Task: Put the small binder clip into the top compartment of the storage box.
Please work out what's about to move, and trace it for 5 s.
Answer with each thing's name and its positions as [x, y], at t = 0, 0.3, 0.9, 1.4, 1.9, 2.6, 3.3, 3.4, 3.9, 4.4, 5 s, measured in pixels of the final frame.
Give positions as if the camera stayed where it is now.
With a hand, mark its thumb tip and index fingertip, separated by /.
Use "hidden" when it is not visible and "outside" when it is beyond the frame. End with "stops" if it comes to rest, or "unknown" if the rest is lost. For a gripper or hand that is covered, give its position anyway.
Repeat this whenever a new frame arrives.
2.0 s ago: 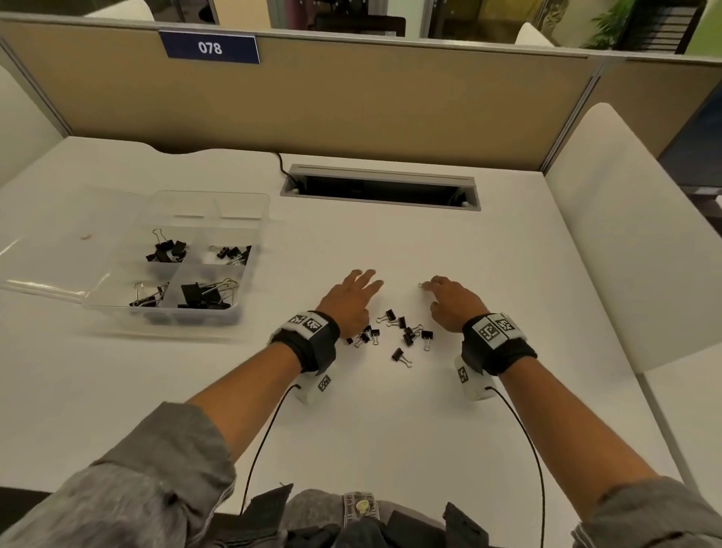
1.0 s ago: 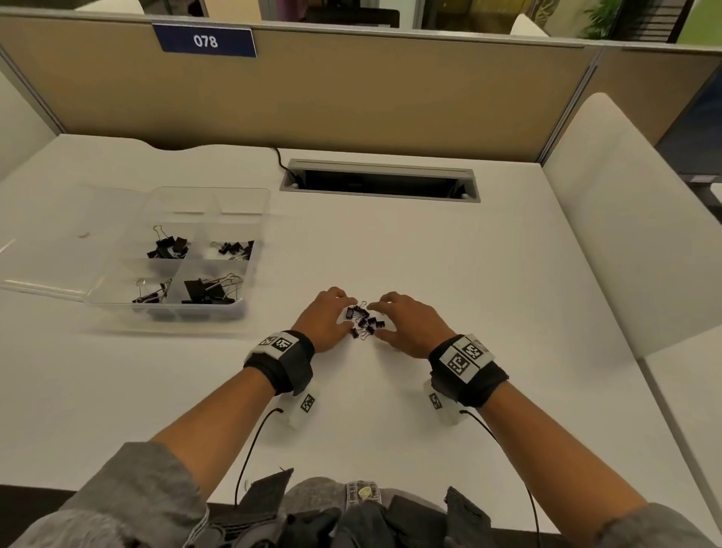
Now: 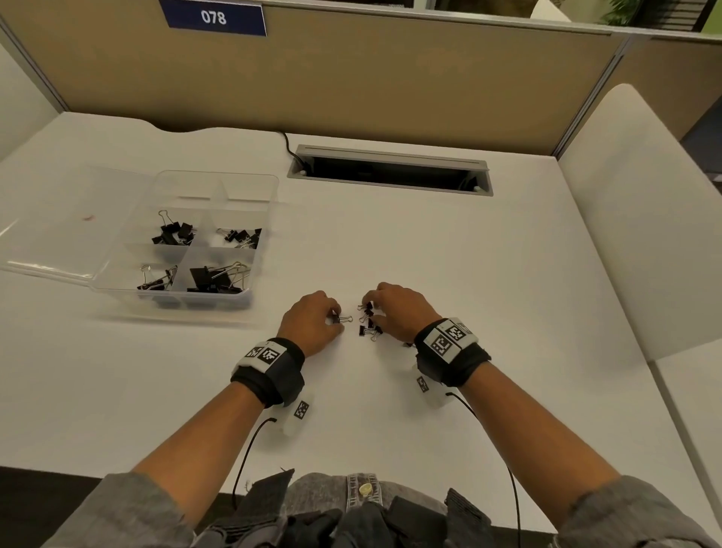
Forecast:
small black binder clip: [336, 319] [340, 321] [346, 326] [337, 300] [337, 301] [342, 323] [339, 323] [340, 323] [337, 318] [271, 244] [204, 189]
small black binder clip: hidden hidden hidden hidden hidden hidden [406, 300] [406, 300] [407, 301] [327, 239] [242, 197]
left hand: [344, 323]/[340, 314] [346, 325]/[346, 315] [353, 314]/[350, 319] [334, 285]/[336, 292] [325, 293]/[324, 298] [332, 313]/[332, 318] [330, 313]/[330, 317] [330, 312]/[330, 316] [325, 309]/[326, 311] [252, 239]/[256, 235] [188, 185]/[191, 183]
right hand: [374, 315]/[364, 303] [370, 317]/[364, 310] [378, 319]/[377, 313] [339, 305]/[339, 288] [370, 282]/[363, 277] [384, 300]/[383, 287] [417, 315]/[417, 301] [412, 306]/[411, 293] [405, 300]/[408, 294] [329, 228]/[320, 225] [248, 188]/[251, 187]

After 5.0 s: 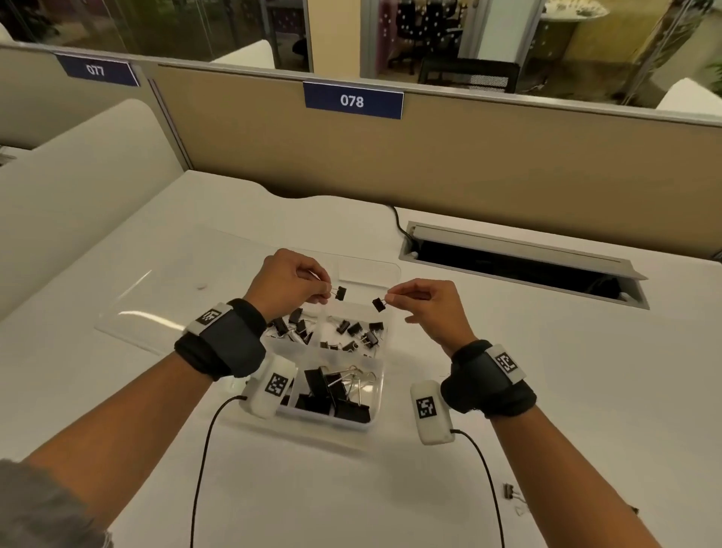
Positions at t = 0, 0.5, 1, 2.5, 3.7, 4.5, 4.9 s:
small black binder clip: [341, 293] [352, 280] hidden hidden hidden hidden hidden
small black binder clip: [379, 304] [363, 283] hidden hidden hidden hidden hidden
small black binder clip: hidden hidden hidden hidden [560, 489] [546, 428] [432, 331]
small black binder clip: hidden hidden hidden [602, 496] [606, 476] [606, 419] [489, 336]
left hand: [326, 287]/[329, 284] [345, 270]/[345, 269] [370, 276]/[363, 280] [573, 486]/[566, 474] [572, 503]/[554, 485] [550, 419]/[542, 413] [423, 309]/[422, 326]
right hand: [389, 296]/[390, 293] [372, 272]/[373, 270] [440, 306]/[436, 303] [611, 505]/[603, 487] [623, 481]/[611, 472] [630, 414]/[618, 405] [508, 329]/[499, 323]

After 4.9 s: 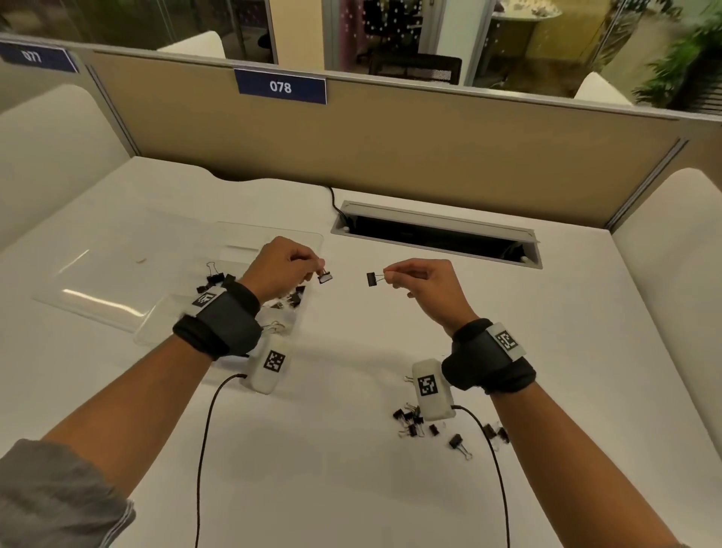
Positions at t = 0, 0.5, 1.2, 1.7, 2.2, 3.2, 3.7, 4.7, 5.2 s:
small black binder clip: [325, 277] [271, 237] hidden hidden hidden hidden hidden hidden hidden
small black binder clip: [372, 279] [297, 243] hidden hidden hidden hidden hidden hidden hidden
small black binder clip: hidden hidden hidden [456, 442] [452, 435] [416, 383] [336, 296] [284, 262] [284, 262]
small black binder clip: hidden hidden hidden [485, 427] [472, 420] [457, 379] [378, 307] [301, 266] [301, 266]
left hand: [316, 258]/[316, 272] [276, 226]/[273, 229] [335, 282]/[330, 288] [436, 420]/[438, 402] [450, 437]/[454, 432] [411, 369]/[411, 371] [334, 279]/[336, 279] [282, 242]/[280, 236] [388, 345]/[382, 339]
right hand: [386, 272]/[381, 268] [304, 234]/[305, 236] [390, 294]/[391, 293] [491, 440]/[494, 414] [478, 438]/[482, 417] [459, 373]/[448, 364] [393, 301]/[394, 290] [325, 248]/[329, 244] [454, 357]/[455, 347]

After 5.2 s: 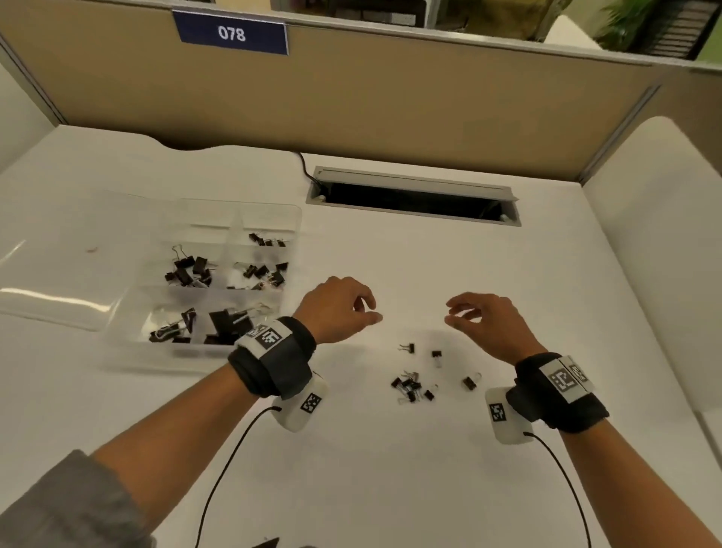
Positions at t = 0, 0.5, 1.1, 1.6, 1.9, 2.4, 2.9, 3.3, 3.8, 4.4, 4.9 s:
small black binder clip: [469, 383] [469, 386] [455, 376] [433, 369] [453, 361] [442, 350] [362, 275] [282, 231] [281, 243] stops
left hand: [386, 319]/[378, 313] [417, 394]/[429, 371] [375, 367]/[391, 357] [391, 369]/[392, 358] [406, 359]/[412, 342] [398, 354]/[397, 339] [304, 301]/[300, 290] [254, 299]/[253, 289] [294, 312]/[293, 302] [398, 393]/[385, 369] [388, 389]/[385, 381]
right hand: [449, 322]/[449, 313] [475, 390]/[468, 374] [470, 379]/[466, 379] [452, 366]/[444, 366] [470, 358]/[467, 360] [462, 351]/[455, 351] [378, 269]/[375, 269] [287, 216]/[286, 217] [336, 255]/[335, 253] [416, 384]/[411, 364] [411, 378]/[408, 370]

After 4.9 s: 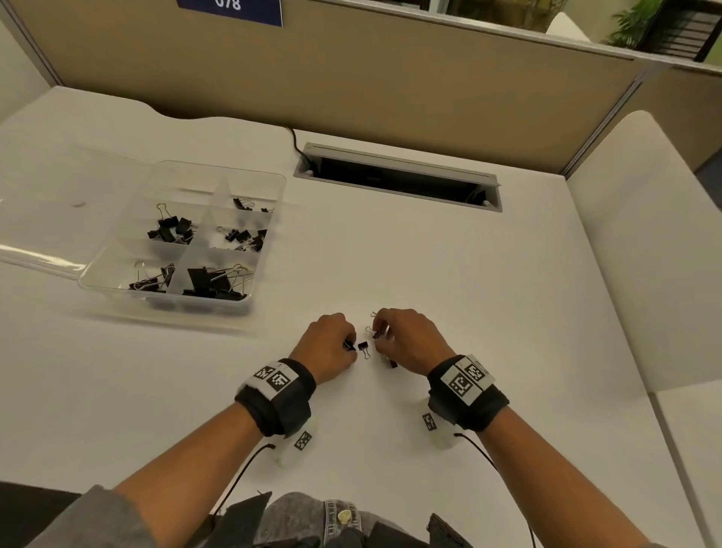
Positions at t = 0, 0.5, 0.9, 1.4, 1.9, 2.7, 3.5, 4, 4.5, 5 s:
small black binder clip: [349, 345] [341, 341] [338, 339] [305, 282] [207, 181] [191, 200] [191, 200] hidden hidden hidden
small black binder clip: [363, 347] [360, 342] [353, 344] [333, 260] [245, 183] [210, 196] [210, 196] hidden hidden hidden
small black binder clip: hidden hidden hidden hidden [393, 363] [393, 363] [393, 363] [389, 350] [369, 351] [367, 352]
left hand: [355, 350]/[353, 344] [343, 340]/[348, 339] [335, 336]/[344, 334] [297, 279]/[303, 275] [192, 169]/[198, 167] [169, 158]/[189, 161] [373, 346]/[365, 324] [398, 359]/[391, 348] [375, 359]/[375, 347] [377, 359]/[373, 352]
right hand: [378, 341]/[376, 334] [362, 351]/[359, 342] [352, 349]/[352, 344] [330, 268]/[330, 264] [239, 182]/[240, 179] [212, 170]/[205, 173] [405, 341]/[401, 315] [407, 335]/[405, 332] [386, 320]/[378, 302] [384, 322]/[381, 316]

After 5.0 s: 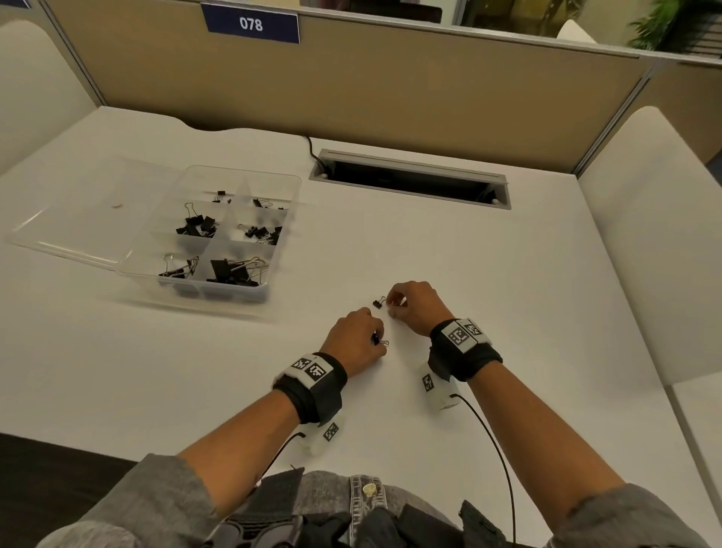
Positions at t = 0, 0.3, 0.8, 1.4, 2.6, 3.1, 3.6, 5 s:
clear plastic storage box: [219, 235] [219, 235] [219, 235] [219, 235] [219, 235] [219, 235] [228, 236] [293, 267]
small black binder clip: [376, 339] [371, 340] [367, 342] [368, 338] [209, 177] [222, 190] stops
small black binder clip: [378, 304] [377, 303] [380, 306] [382, 293] [221, 176] [238, 196] stops
left hand: [384, 344]/[381, 339] [378, 346]/[375, 340] [373, 347]/[367, 341] [371, 337]/[371, 340] [199, 164]/[197, 162] [173, 188]/[178, 178] [152, 249]/[164, 224] [137, 250]/[135, 239]
right hand: [393, 310]/[390, 306] [382, 308]/[375, 295] [382, 308]/[382, 305] [381, 297]/[386, 293] [212, 166]/[214, 165] [236, 185]/[240, 181] [282, 247]/[283, 239] [318, 247]/[329, 241]

